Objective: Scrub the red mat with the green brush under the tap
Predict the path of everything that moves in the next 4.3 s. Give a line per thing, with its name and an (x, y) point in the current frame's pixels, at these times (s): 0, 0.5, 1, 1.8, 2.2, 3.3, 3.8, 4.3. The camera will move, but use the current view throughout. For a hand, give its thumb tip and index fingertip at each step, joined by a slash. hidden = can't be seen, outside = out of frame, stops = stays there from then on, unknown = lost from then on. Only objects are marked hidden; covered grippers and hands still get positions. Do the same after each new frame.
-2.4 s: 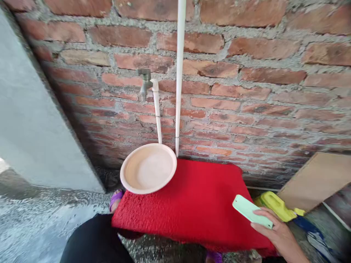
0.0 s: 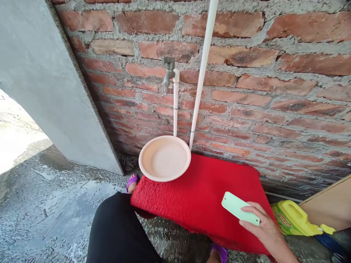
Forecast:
light green scrub brush: (240, 209) (223, 201) (190, 188) (279, 202) (187, 185) (184, 195) (254, 205) (219, 204)
right hand: (241, 219)/(240, 212) (224, 211)/(223, 204) (193, 198)/(189, 192) (276, 206)/(275, 201) (191, 196)/(188, 188) (190, 207)/(184, 198) (258, 213)/(254, 205) (223, 216)/(219, 205)

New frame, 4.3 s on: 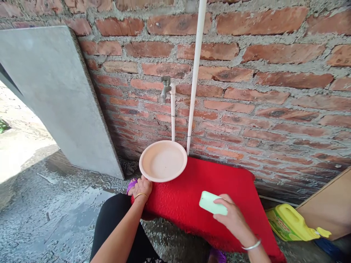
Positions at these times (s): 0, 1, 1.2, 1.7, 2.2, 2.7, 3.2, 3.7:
light green scrub brush: (213, 204) (276, 228) (234, 214) (203, 216) (286, 241) (188, 222) (295, 258) (202, 183)
right hand: (217, 215)/(213, 205) (277, 234)/(276, 227) (236, 225)/(233, 215) (208, 230)/(202, 218) (285, 246)/(282, 237) (198, 240)/(187, 224) outside/(286, 254) (204, 192)/(202, 184)

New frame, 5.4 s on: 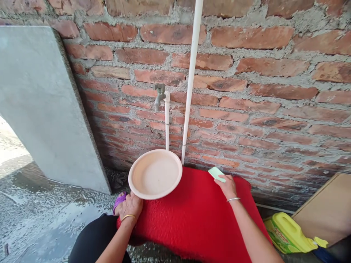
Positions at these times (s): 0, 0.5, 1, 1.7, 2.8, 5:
light green scrub brush: (217, 175) (251, 194) (189, 178) (237, 181) hidden (252, 212)
right hand: (216, 179)/(219, 178) (254, 193)/(251, 194) (190, 186)/(188, 180) (242, 189)/(240, 187) unknown

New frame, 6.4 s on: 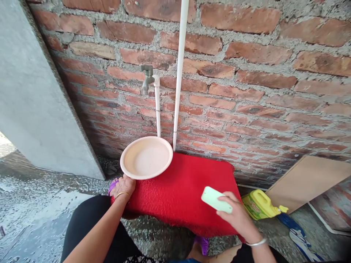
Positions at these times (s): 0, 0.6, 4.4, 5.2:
light green scrub brush: (217, 200) (243, 211) (239, 192) (181, 200)
right hand: (219, 211)/(216, 202) (248, 223)/(244, 214) (238, 200)/(238, 193) (185, 210)/(181, 203)

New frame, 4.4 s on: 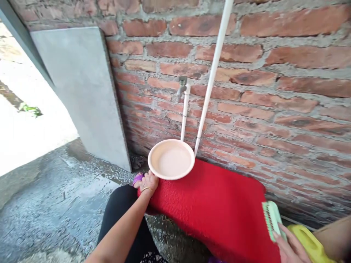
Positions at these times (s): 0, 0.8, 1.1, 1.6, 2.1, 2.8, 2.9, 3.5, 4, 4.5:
light green scrub brush: (274, 221) (200, 210) (198, 215) (194, 224) outside outside outside (211, 205) (199, 193) (280, 225)
right hand: (272, 232)/(271, 222) (203, 222)/(200, 213) unknown

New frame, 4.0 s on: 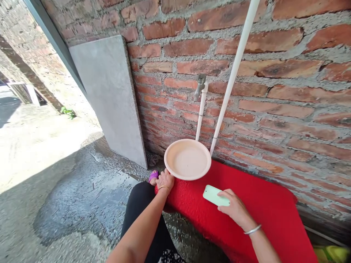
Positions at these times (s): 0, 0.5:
light green scrub brush: (216, 197) (320, 245)
right hand: (220, 207)/(215, 197) (319, 257)/(314, 243)

